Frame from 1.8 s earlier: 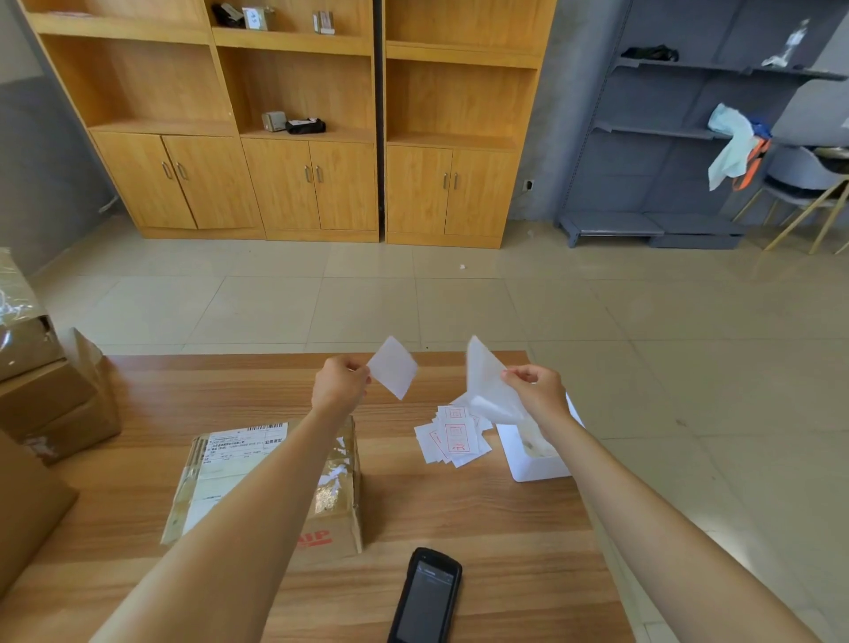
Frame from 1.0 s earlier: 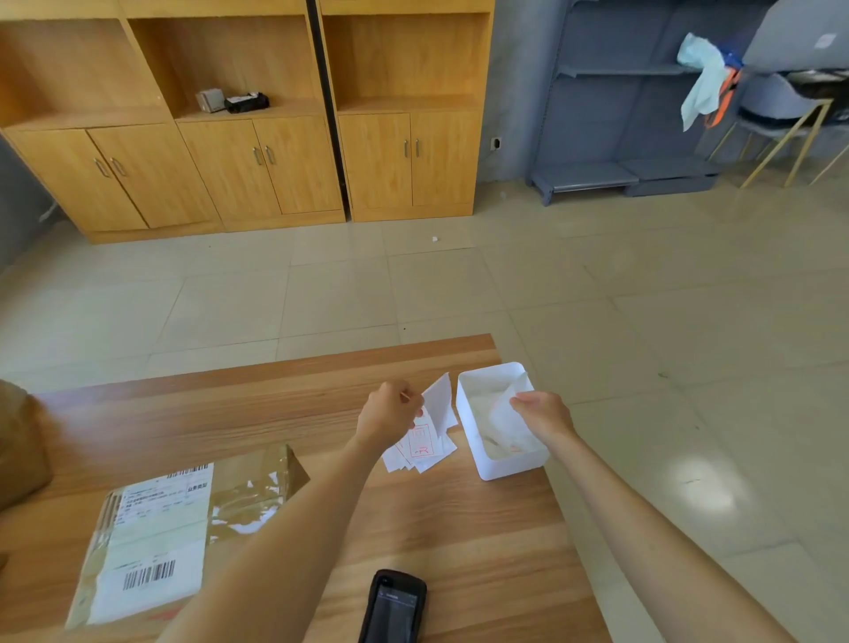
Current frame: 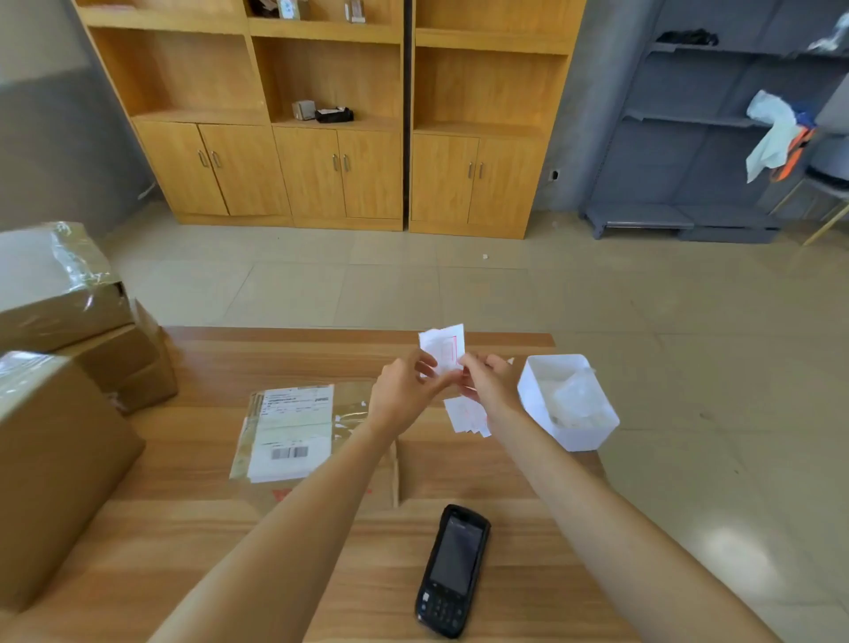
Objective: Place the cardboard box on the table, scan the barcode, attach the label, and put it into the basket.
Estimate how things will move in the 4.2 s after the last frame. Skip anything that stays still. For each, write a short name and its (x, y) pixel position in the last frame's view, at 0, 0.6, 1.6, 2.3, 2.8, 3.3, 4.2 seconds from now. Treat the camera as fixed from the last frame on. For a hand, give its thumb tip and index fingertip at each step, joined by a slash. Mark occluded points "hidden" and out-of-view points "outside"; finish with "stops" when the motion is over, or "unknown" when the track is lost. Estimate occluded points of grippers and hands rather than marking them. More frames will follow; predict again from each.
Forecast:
white sticker label with red stamp: (443, 347) (341, 395) (358, 425) (358, 425) (358, 425) (358, 425) (311, 408)
cardboard box with red MAKEUP print: (316, 444) (316, 444) (316, 444) (316, 444) (316, 444) (330, 444) (277, 433)
left hand: (461, 369)/(435, 365) (311, 396)/(313, 404) (325, 432)/(318, 441) (346, 437)/(346, 390) (316, 434)/(322, 395) (258, 391)/(267, 422) (186, 397)/(230, 409)
right hand: (462, 362)/(463, 364) (365, 398)/(367, 408) (386, 420)/(389, 429) (340, 432)/(352, 395) (364, 431)/(382, 392) (397, 390)/(389, 417) (336, 376)/(315, 408)

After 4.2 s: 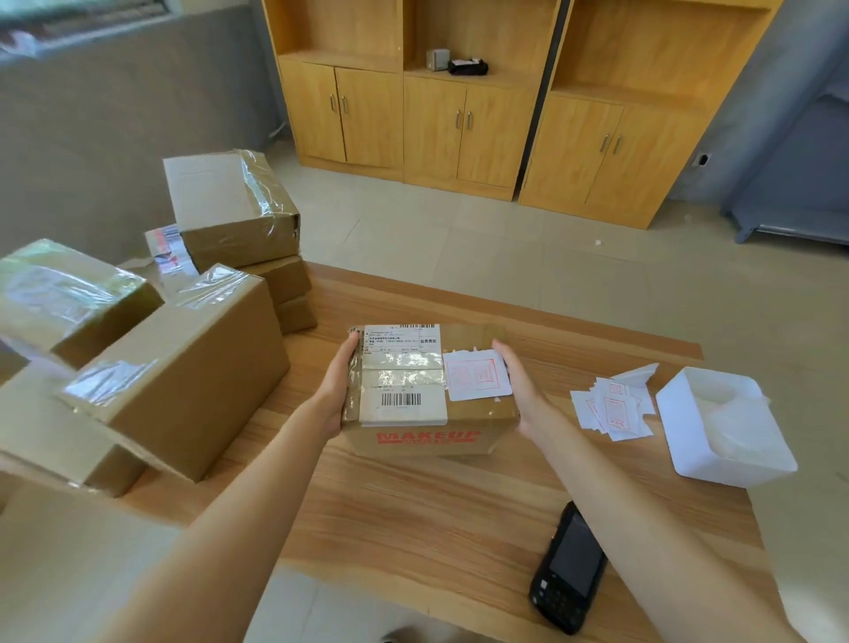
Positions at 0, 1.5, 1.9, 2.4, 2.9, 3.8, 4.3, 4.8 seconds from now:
white sticker label with red stamp: (476, 374) outside outside outside outside outside outside outside
cardboard box with red MAKEUP print: (428, 388) outside outside outside outside outside outside outside
right hand: (493, 345)/(465, 373) outside outside outside outside outside outside outside

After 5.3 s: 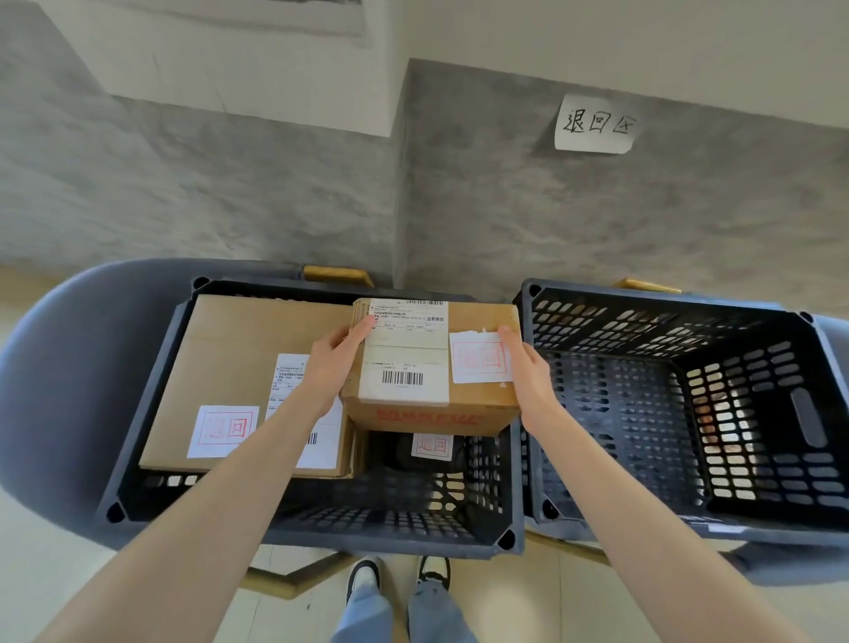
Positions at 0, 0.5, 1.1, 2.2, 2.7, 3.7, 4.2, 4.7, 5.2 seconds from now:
white sticker label with red stamp: (482, 357) (479, 376) (477, 377) (469, 383) (480, 398) hidden hidden hidden hidden
cardboard box with red MAKEUP print: (435, 365) (435, 373) (434, 375) (434, 382) (435, 411) hidden hidden hidden hidden
left hand: (370, 318)/(371, 326) (378, 334)/(372, 335) (380, 337)/(372, 345) (386, 351)/(358, 343) (407, 373)/(376, 365) unknown
right hand: (500, 329)/(496, 339) (502, 347)/(505, 352) (502, 348)/(509, 354) (495, 358)/(518, 357) (499, 372)/(521, 369) unknown

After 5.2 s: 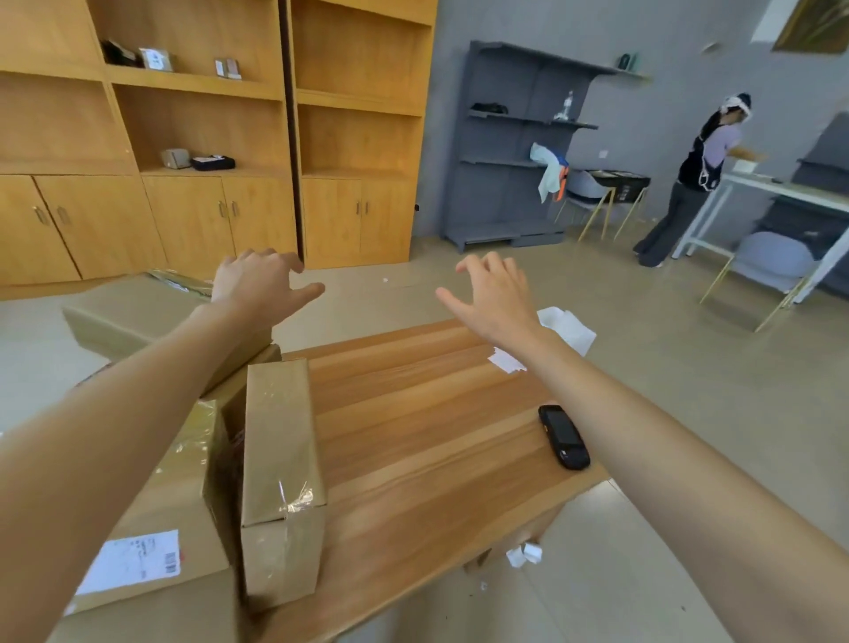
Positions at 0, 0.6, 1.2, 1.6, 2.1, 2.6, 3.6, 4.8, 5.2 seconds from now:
plain taped cardboard box with shipping label: (153, 322) (153, 322) (189, 325) (186, 330) (277, 256) (435, 342) (438, 405) (436, 360) (439, 366)
left hand: (323, 282)/(296, 267) (185, 278)/(138, 278) (159, 301)/(93, 331) (168, 314)/(128, 343) (270, 244)/(228, 253) (432, 334)/(397, 341) (425, 378)/(415, 395) (391, 335)/(403, 347) (395, 348)/(421, 358)
right hand: (439, 286)/(461, 268) (298, 271)/(308, 257) (212, 291)/(232, 277) (199, 302)/(222, 297) (294, 239)/(312, 242) (448, 331)/(463, 335) (446, 376)/(464, 379) (473, 318)/(453, 341) (463, 335)/(459, 356)

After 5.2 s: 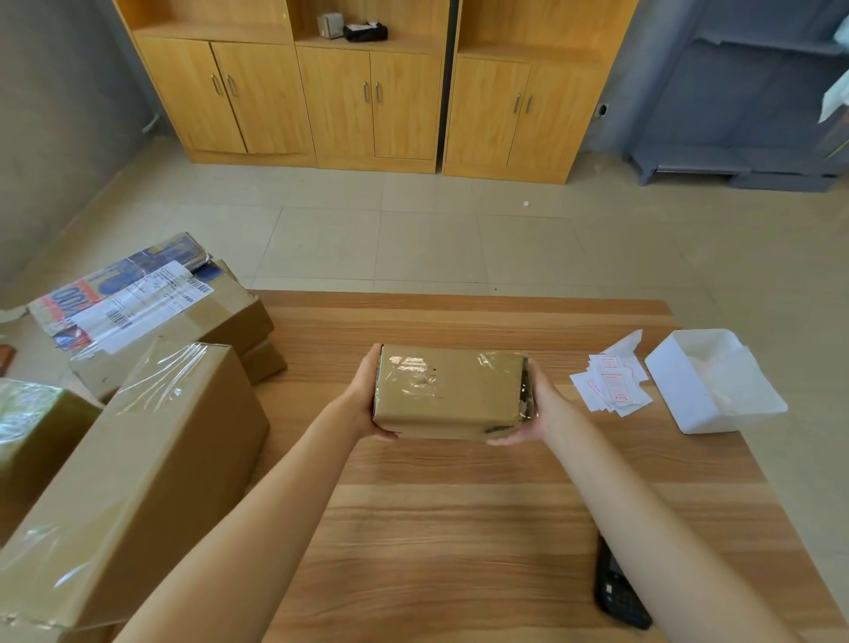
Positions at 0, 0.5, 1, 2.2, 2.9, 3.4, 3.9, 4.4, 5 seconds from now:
plain taped cardboard box with shipping label: (451, 392) (460, 384) (443, 436) (450, 433) (449, 419) (448, 411) (448, 416) (454, 402) (461, 405)
left hand: (388, 350)/(419, 377) (411, 376)/(406, 333) (403, 442)/(394, 392) (431, 374)/(405, 351) (413, 388)/(370, 375) (412, 431)/(375, 421) (422, 393)/(391, 346) (434, 411)/(397, 395) (449, 426)/(410, 406)
right hand: (506, 358)/(487, 389) (510, 393)/(507, 350) (482, 451)/(491, 404) (491, 452)/(511, 446) (495, 419)/(530, 419) (489, 402)/(508, 385) (458, 434)/(513, 456) (470, 404)/(503, 383) (513, 425)/(543, 403)

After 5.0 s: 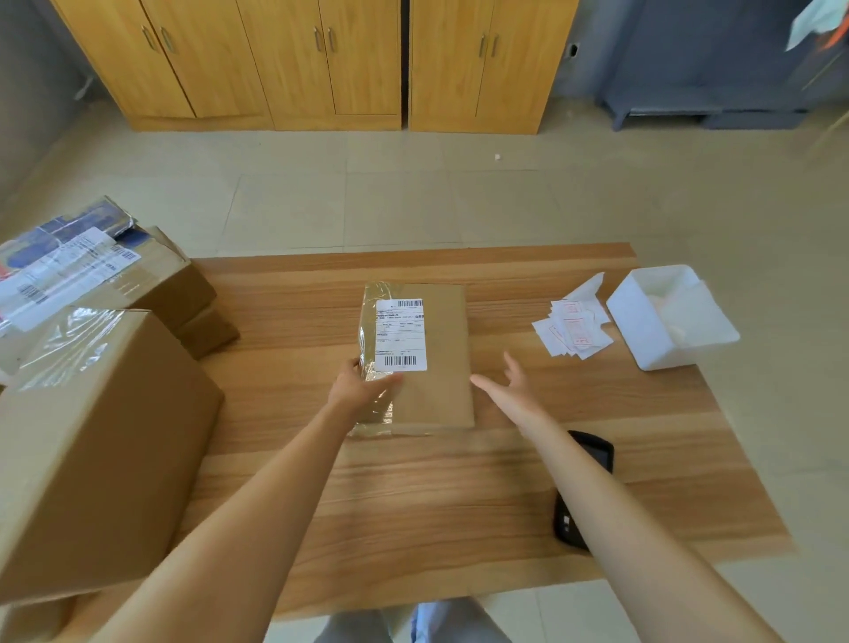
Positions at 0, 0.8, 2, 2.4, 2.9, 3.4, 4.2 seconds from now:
plain taped cardboard box with shipping label: (415, 358) (439, 370) stops
black handheld barcode scanner: (584, 488) (591, 497) (459, 450) (460, 444) (554, 425) (565, 459) (571, 466)
left hand: (406, 380)/(368, 365) (433, 419)/(395, 380) (420, 417)/(383, 376) (423, 414)/(383, 375) (431, 415)/(381, 378) (437, 417)/(386, 377) (435, 391)/(385, 348)
right hand: (471, 374)/(503, 351) (549, 497)/(611, 485) (437, 476)/(451, 407) (442, 470)/(460, 402) (528, 442)/(563, 390) (542, 487)/(578, 440) (550, 456)/(584, 426)

